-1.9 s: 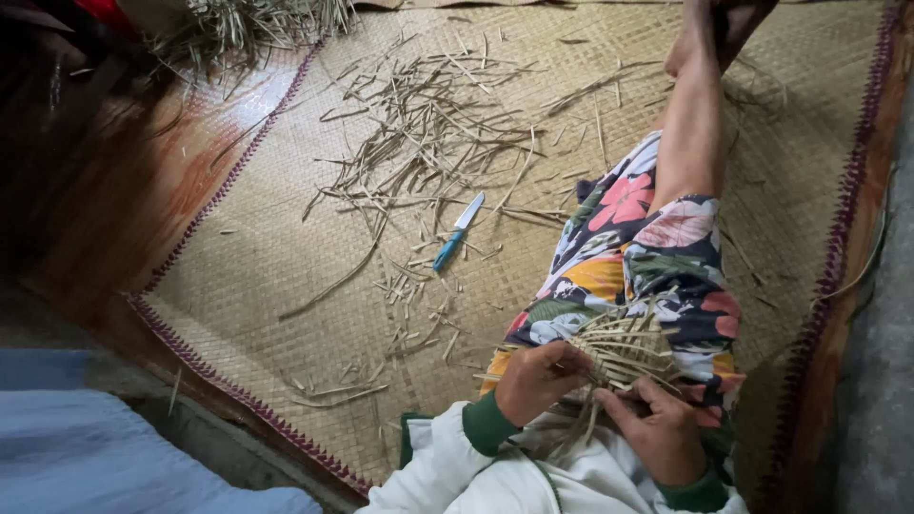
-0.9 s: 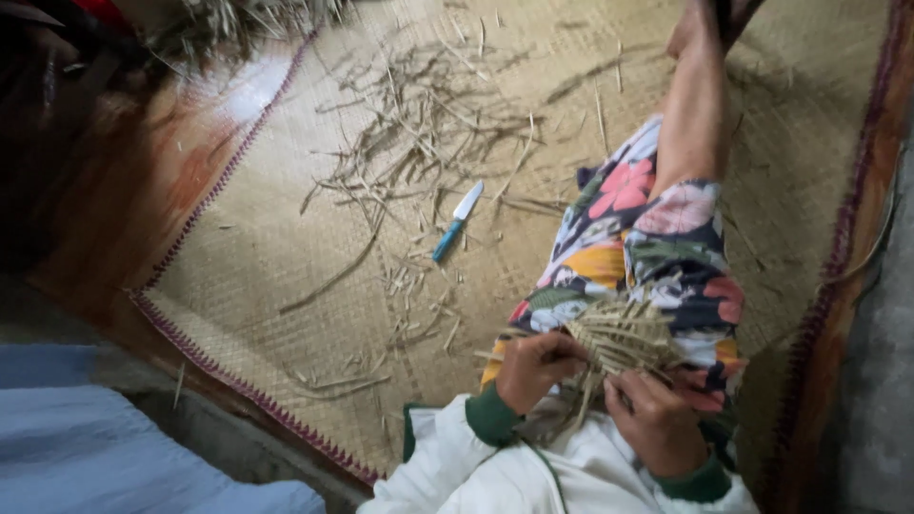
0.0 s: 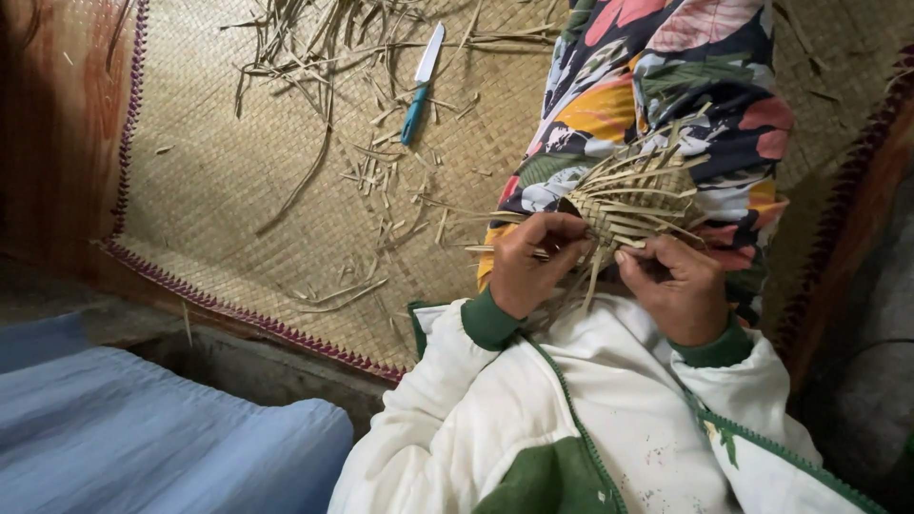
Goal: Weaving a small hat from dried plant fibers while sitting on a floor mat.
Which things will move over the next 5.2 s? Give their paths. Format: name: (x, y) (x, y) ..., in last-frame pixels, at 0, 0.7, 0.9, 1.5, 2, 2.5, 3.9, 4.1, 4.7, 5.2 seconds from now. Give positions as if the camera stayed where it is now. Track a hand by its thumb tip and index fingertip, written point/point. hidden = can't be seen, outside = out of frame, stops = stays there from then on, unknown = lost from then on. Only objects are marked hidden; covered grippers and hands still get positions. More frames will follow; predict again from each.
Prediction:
small partly woven straw hat: (633, 201) (635, 202) (634, 204) (630, 204) (623, 209) (609, 204) (616, 185) (615, 186) (619, 183) (622, 192)
left hand: (586, 241)/(579, 223) (588, 245)/(597, 240) (606, 258)/(596, 245) (594, 250)/(578, 257) (584, 246)/(571, 251) (559, 220)/(544, 233) (576, 216)/(579, 233) (576, 218)/(582, 228) (588, 211)/(581, 234) (591, 219)/(581, 242)
right hand: (619, 254)/(636, 261) (621, 258)/(638, 265) (619, 259)/(637, 265) (615, 258)/(638, 267) (609, 257)/(648, 269) (695, 284)/(709, 288) (622, 241)/(637, 250) (620, 238)/(638, 250) (611, 232)/(633, 247) (607, 234)/(624, 254)

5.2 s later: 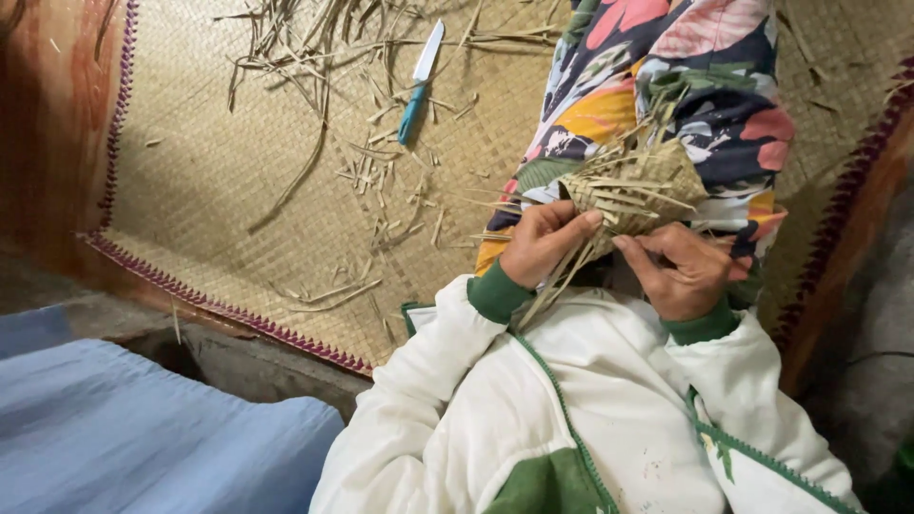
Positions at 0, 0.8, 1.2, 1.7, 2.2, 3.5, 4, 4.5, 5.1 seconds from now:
small partly woven straw hat: (633, 190) (628, 195) (635, 202) (647, 205) (638, 210) (635, 209) (636, 207) (636, 209) (619, 205)
left hand: (600, 218)/(588, 240) (593, 219)/(579, 254) (596, 223)/(579, 253) (584, 227)/(598, 222) (604, 260)/(622, 251) (595, 254)/(594, 242) (614, 259)/(602, 244) (596, 257)/(577, 236) (568, 233)/(563, 236)
right hand: (616, 233)/(633, 254) (610, 240)/(628, 260) (603, 252)/(639, 267) (640, 253)/(657, 265) (622, 261)/(643, 272) (618, 258)/(642, 265) (621, 265)/(631, 268) (616, 259)/(638, 269) (635, 262)/(679, 277)

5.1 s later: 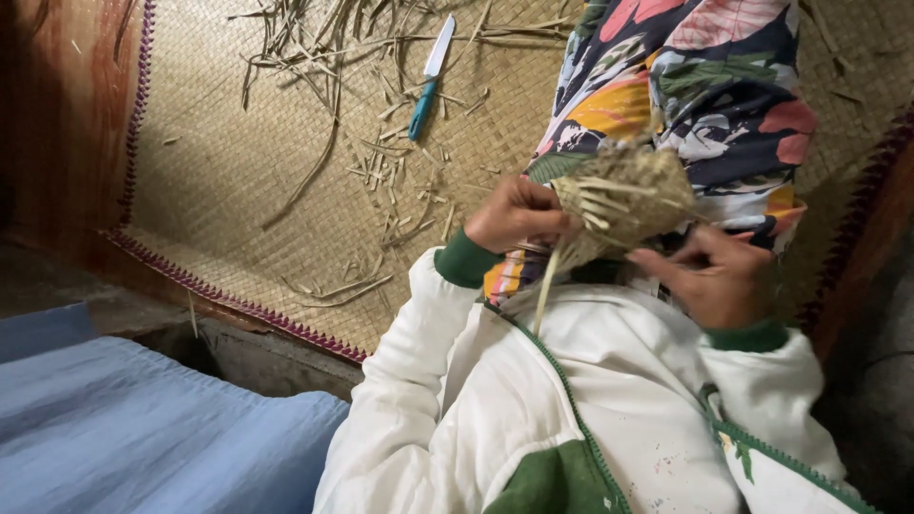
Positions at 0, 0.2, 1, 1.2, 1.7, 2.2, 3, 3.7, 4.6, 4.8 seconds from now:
small partly woven straw hat: (624, 198) (625, 196) (628, 177) (629, 177) (633, 176) (634, 176) (634, 178) (630, 188) (627, 208) (627, 204)
left hand: (572, 227)/(568, 230) (585, 226)/(566, 233) (587, 205)/(573, 231) (593, 212)/(578, 233) (604, 215)/(592, 231) (604, 215)/(591, 226) (596, 218)/(586, 229) (580, 251)/(578, 239) (593, 247)/(610, 238) (589, 267)/(613, 258)
right hand: (641, 256)/(685, 271) (674, 281)/(699, 285) (632, 237)/(653, 249) (637, 235)/(651, 247) (620, 231)/(637, 247) (631, 234)/(648, 248) (621, 232)/(643, 245) (618, 246)/(655, 256) (641, 262)/(639, 244) (624, 251)/(628, 236)

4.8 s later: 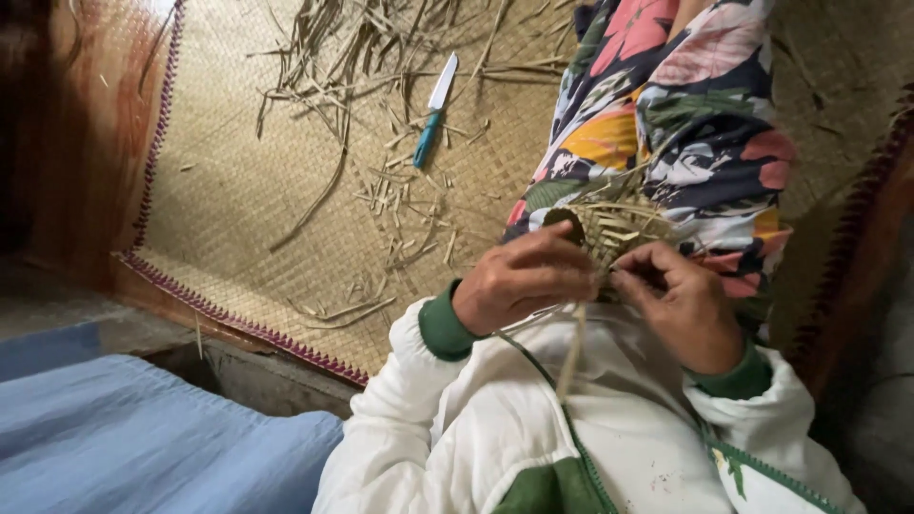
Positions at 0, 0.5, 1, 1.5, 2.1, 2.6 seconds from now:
small partly woven straw hat: (611, 236) (598, 238) (586, 240) (573, 250) (576, 237) (597, 219)
left hand: (574, 296)/(597, 287) (527, 286)/(562, 280) (566, 281)/(574, 265) (526, 328)/(523, 320) (524, 297)/(527, 285) (530, 302)/(532, 284)
right hand: (613, 280)/(616, 265) (603, 282)/(606, 271) (610, 294)/(613, 275) (596, 292)/(598, 282) (606, 275)/(609, 269) (624, 254)/(623, 252)

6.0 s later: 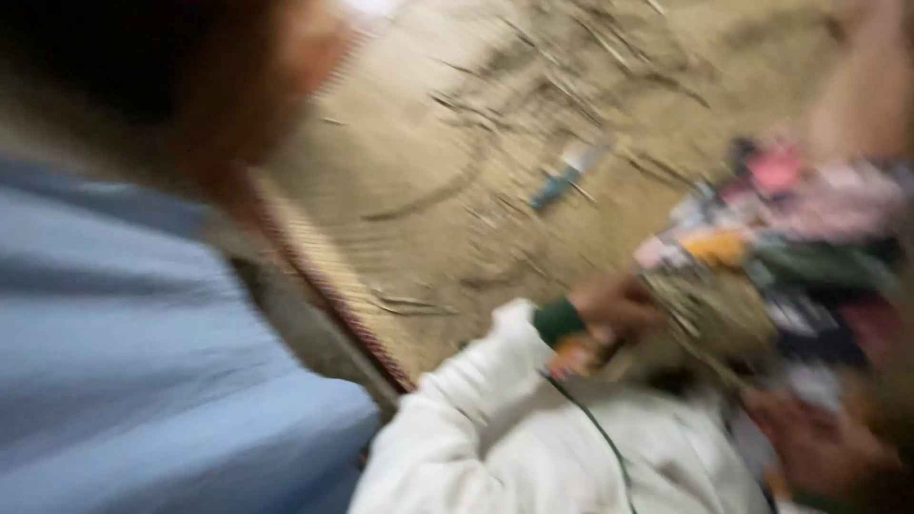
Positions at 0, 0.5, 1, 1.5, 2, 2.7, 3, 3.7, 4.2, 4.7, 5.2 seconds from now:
small partly woven straw hat: (703, 323) (739, 326) (764, 346) (767, 343) (771, 342) (768, 344) (769, 352) (765, 351) (763, 356) stops
left hand: (652, 323)/(647, 328) (695, 343)/(677, 344) (712, 386)/(699, 377) (721, 374)/(700, 376) (733, 365)/(708, 378) (724, 374)/(706, 377) (719, 377)/(704, 379) (711, 393)/(713, 389) (719, 380)/(746, 370) (722, 420)/(727, 418) (721, 379)/(719, 374)
right hand: (799, 410)/(781, 401) outside (751, 407)/(780, 428) (745, 398)/(773, 431) (742, 389)/(765, 420) (735, 386)/(764, 419) (730, 388)/(773, 429) (739, 400)/(781, 431) (754, 418)/(761, 409) stops

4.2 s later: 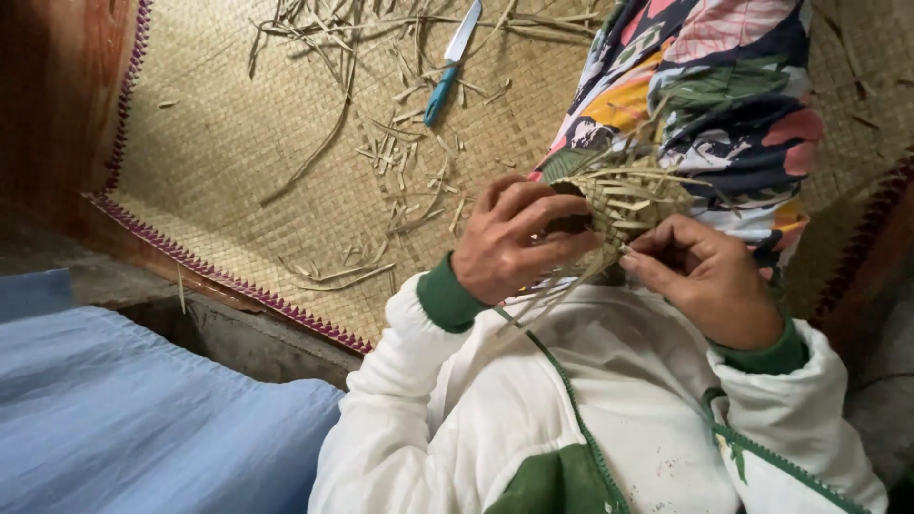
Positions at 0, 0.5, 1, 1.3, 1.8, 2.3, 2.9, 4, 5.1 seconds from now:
small partly woven straw hat: (620, 206) (623, 210) (624, 208) (627, 207) (631, 202) (635, 207) (611, 199) (614, 170) (624, 174)
left hand: (580, 252)/(597, 233) (582, 298)/(584, 295) (588, 246)/(587, 240) (587, 240)/(586, 236) (614, 257)/(603, 240) (595, 264)/(576, 266) (565, 236)/(564, 236) (582, 203)/(567, 231) (589, 210)/(575, 239)
right hand: (635, 269)/(638, 257) (633, 266)/(640, 260) (632, 265)/(638, 259) (630, 265)/(636, 263) (618, 257)/(639, 263) (604, 260)/(649, 277) (673, 274)/(723, 290) (616, 229)/(649, 241) (608, 226)/(634, 245)

